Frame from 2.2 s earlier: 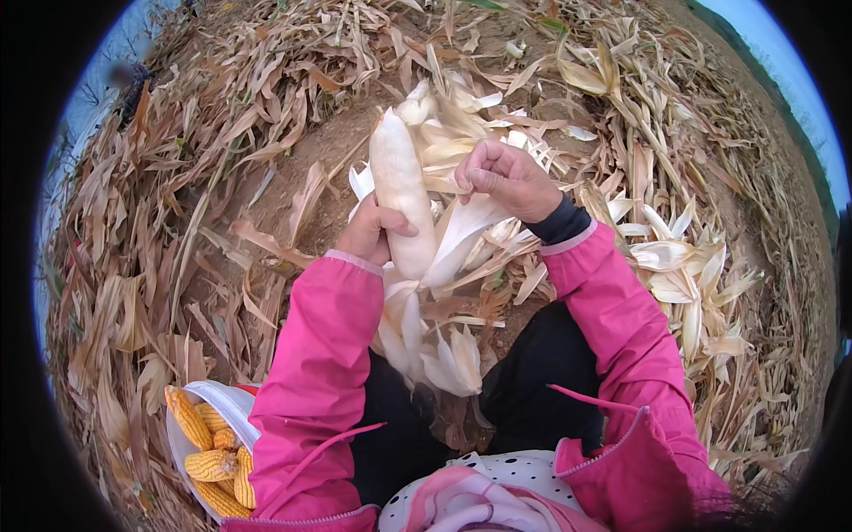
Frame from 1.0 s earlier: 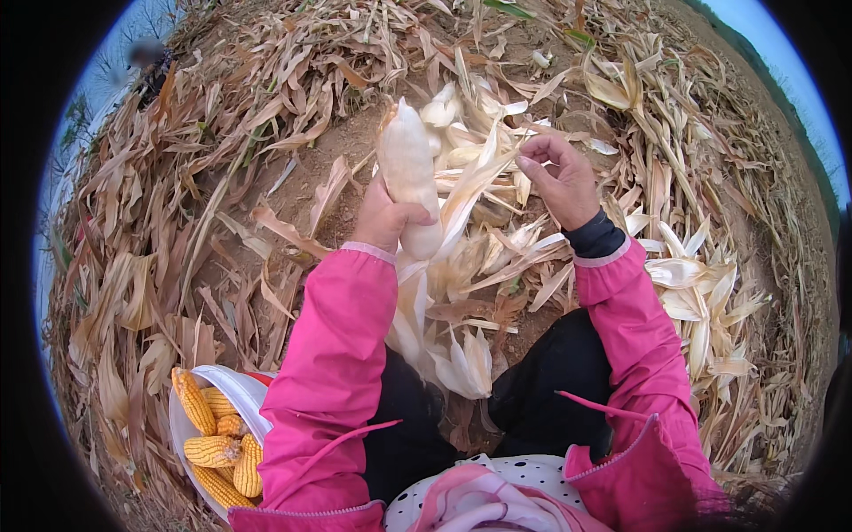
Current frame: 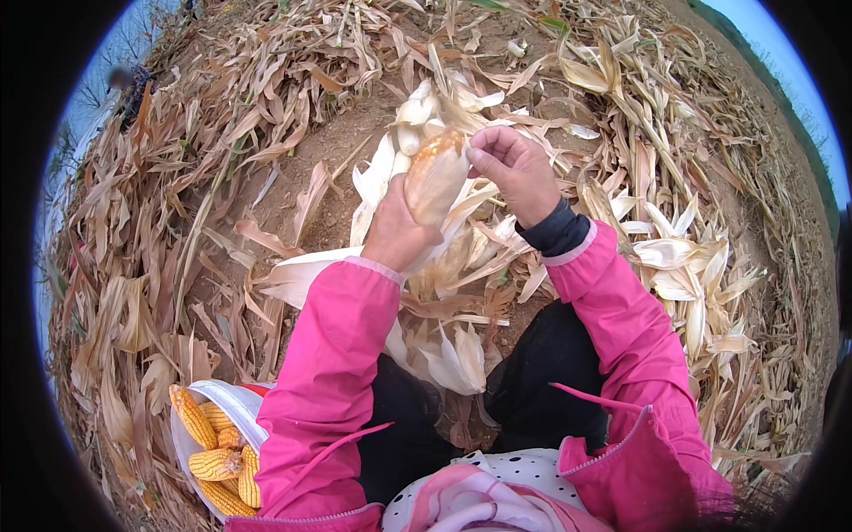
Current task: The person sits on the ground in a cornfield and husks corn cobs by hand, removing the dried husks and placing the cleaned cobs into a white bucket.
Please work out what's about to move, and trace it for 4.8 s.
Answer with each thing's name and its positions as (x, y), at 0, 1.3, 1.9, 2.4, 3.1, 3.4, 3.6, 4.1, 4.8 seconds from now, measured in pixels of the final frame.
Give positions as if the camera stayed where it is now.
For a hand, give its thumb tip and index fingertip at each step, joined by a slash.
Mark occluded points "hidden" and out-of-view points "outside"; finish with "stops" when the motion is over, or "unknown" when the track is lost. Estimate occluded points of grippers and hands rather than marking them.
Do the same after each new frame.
plump yellow corn cob: (434, 186) (389, 201) (425, 199) (426, 196) (415, 212) (395, 201) (391, 208) (395, 197) (419, 200)
left hand: (436, 235)/(419, 180) (384, 169)/(390, 169) (427, 183)/(426, 170) (432, 185)/(421, 163) (398, 169)/(420, 172) (378, 165)/(399, 166) (362, 165)/(385, 164) (374, 163)/(388, 160) (386, 173)/(387, 173)
right hand: (471, 154)/(472, 151) (442, 218)/(436, 207) (445, 175)/(451, 157) (450, 175)/(454, 165) (443, 190)/(437, 185) (435, 277)/(430, 275) (450, 324)/(448, 320) (425, 225)/(425, 203) (426, 230)/(413, 202)

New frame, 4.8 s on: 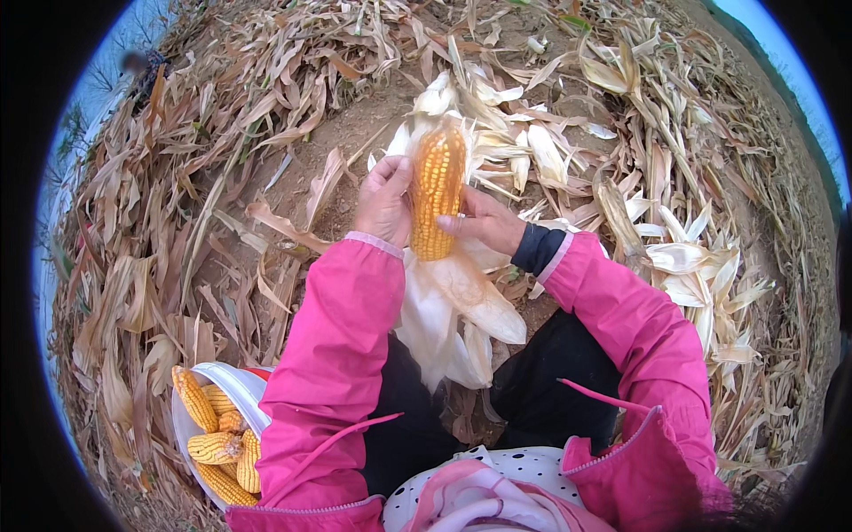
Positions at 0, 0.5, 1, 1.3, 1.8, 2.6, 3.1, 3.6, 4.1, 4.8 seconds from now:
plump yellow corn cob: (437, 189) (501, 144) (485, 144) (426, 182) (421, 216) (421, 201) (432, 187) (441, 181) (438, 185) (427, 214)
left hand: (404, 161)/(405, 161) (430, 197)/(425, 196) (327, 148)/(322, 143) (446, 158)/(419, 147) (418, 206)/(425, 160) (410, 153)/(399, 147) (408, 156)/(412, 138) (408, 168)/(409, 174) (434, 163)/(414, 146) (392, 148)/(405, 159)
right hand: (442, 220)/(430, 191) (512, 142)/(485, 147) (467, 188)/(488, 152) (443, 237)/(448, 180) (454, 290)/(420, 240) (448, 251)/(450, 201) (445, 253)/(435, 195) (459, 237)/(468, 187) (454, 239)/(460, 187) (457, 266)/(443, 223)

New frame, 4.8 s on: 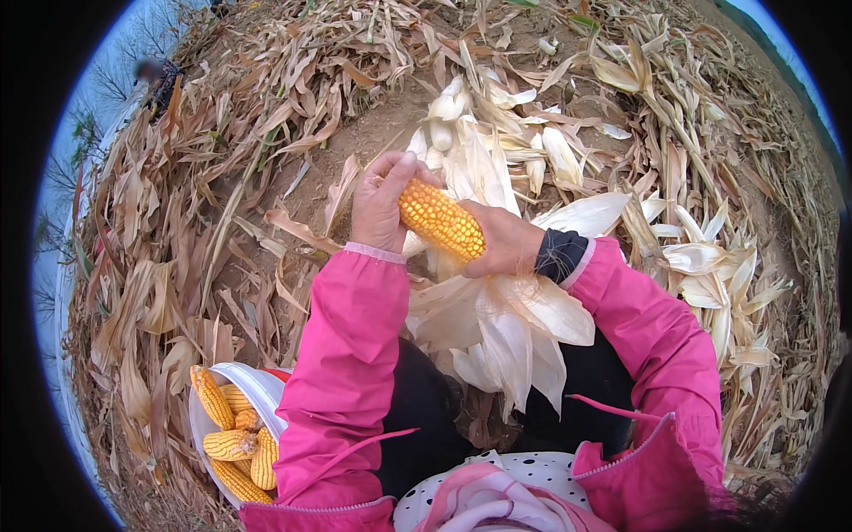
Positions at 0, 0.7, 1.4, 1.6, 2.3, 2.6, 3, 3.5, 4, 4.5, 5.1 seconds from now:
plump yellow corn cob: (439, 218) (451, 221) (463, 210) (465, 205) (471, 216) (447, 269) (448, 254) (450, 234) (453, 212) (463, 222) (465, 224)
bunch of pale corn husks: hidden hidden hidden hidden hidden (480, 187) (426, 165) (395, 182) (456, 184) (484, 197) (486, 214)
left hand: (402, 155)/(416, 165) (421, 195)/(421, 211) (400, 192)/(400, 204) (427, 224)/(429, 227) (346, 219)/(317, 193) (466, 270)/(461, 213) (453, 248)/(444, 199) (422, 186)/(441, 168) (472, 227)/(447, 190) (477, 234)/(459, 195) (470, 223)/(471, 197)
right hand: (470, 269)/(457, 226) (501, 226)/(476, 194) (515, 210)/(495, 179) (518, 209)/(500, 179) (518, 205)/(498, 182) (483, 240)/(461, 224) (480, 261)/(455, 250) (535, 151)/(536, 123) (494, 160)/(494, 134) (478, 177)/(487, 138) (493, 190)/(485, 162)

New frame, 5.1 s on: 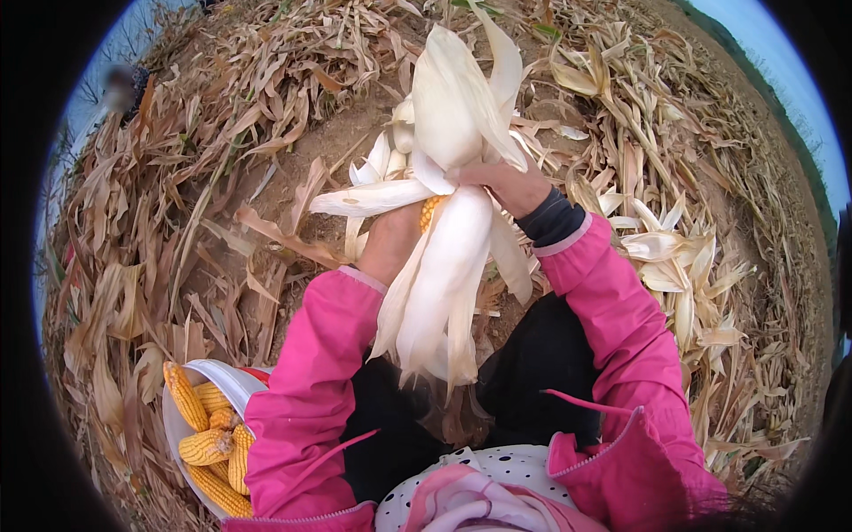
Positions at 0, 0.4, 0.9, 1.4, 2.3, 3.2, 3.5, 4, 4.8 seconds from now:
plump yellow corn cob: (430, 214) (425, 230) (418, 253) (455, 213) (453, 197) (426, 198) (428, 204) (424, 194) (443, 197)
bunch of pale corn husks: (457, 173) (452, 181) (438, 167) (440, 127) (530, 104) (703, 210) stops
left hand: (435, 213)/(435, 189) (437, 210)/(448, 193) (442, 264)/(455, 213) (460, 250)/(446, 175) (486, 211)/(466, 155) (444, 230)/(430, 173) (436, 230)/(427, 180) (437, 223)/(417, 172) (455, 225)/(434, 169)
right hand: (457, 177)/(449, 153) (471, 230)/(436, 169) (438, 197)/(430, 165) (451, 114)/(443, 101) (585, 95)/(567, 81) (456, 204)/(445, 198) (483, 174)/(471, 191) (623, 141)/(596, 132) (448, 220)/(449, 170)

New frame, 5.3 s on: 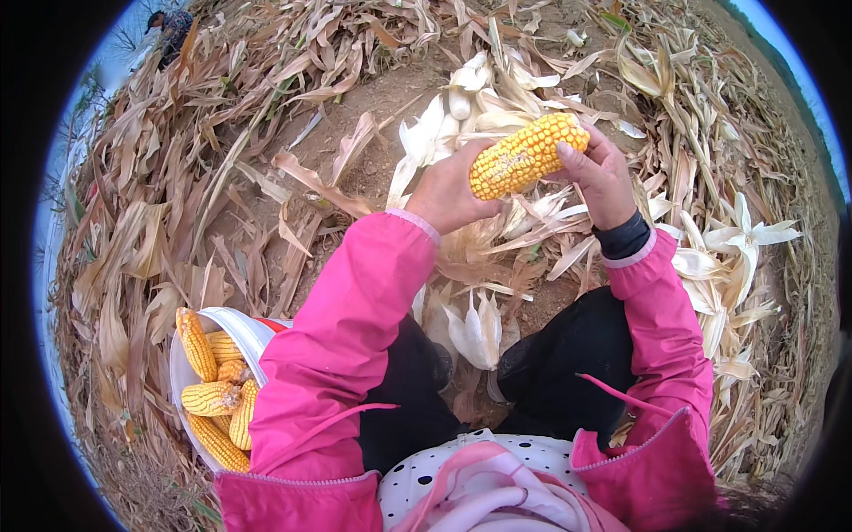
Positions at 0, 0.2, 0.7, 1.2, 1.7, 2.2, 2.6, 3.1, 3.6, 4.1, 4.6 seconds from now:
plump yellow corn cob: (527, 154) (542, 132) (218, 310) (242, 407) stops
slender corn ear with pale husk: hidden hidden hidden hidden (438, 196) (459, 190) (437, 215) (441, 162) (475, 147) (492, 153) (443, 166)
left hand: (501, 203)/(493, 144) (464, 183)/(460, 173) (466, 185)/(471, 175) (444, 191)/(446, 186) (419, 183)/(425, 172) (431, 188)/(435, 172) (435, 198)/(434, 165) (465, 195)/(443, 139) (476, 192)/(453, 134) (468, 194)/(461, 134) (476, 181)/(447, 136)
right hand: (563, 146)/(552, 127) (620, 121)/(597, 111) (246, 231)/(233, 211) (333, 171)/(321, 156) (485, 196)/(481, 190) (427, 201)/(427, 194) (442, 238)/(438, 212) (485, 172)/(468, 131) (510, 117)/(496, 128) (531, 127)/(515, 140) (515, 128)/(502, 122)

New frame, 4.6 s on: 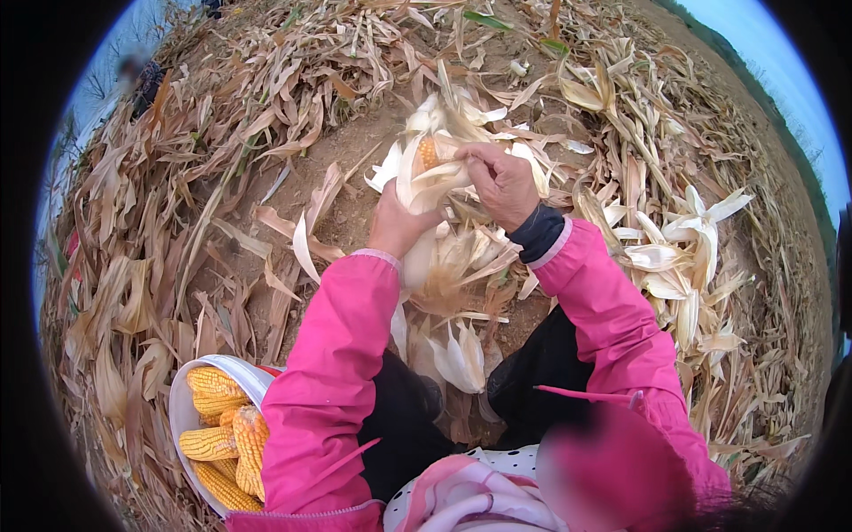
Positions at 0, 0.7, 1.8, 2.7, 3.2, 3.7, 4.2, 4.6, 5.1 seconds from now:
slender corn ear with pale husk: (423, 197) (418, 228) (362, 230) (416, 230) (417, 244) (404, 240) (407, 222) (440, 227) (552, 176)
left hand: (446, 213)/(416, 176) (427, 179)/(438, 177) (336, 171)/(347, 177) (375, 163)/(397, 163) (374, 171)/(396, 180) (379, 179)/(391, 186) (376, 179)/(392, 181) (378, 181)/(390, 185) (448, 190)/(449, 210)
right hand: (475, 162)/(463, 158) (471, 150)/(459, 147) (457, 306)/(446, 311) (422, 271)/(412, 239) (433, 292)/(423, 247) (446, 284)/(438, 239) (425, 279)/(416, 224) (432, 211)/(435, 189) (582, 123)/(561, 129)

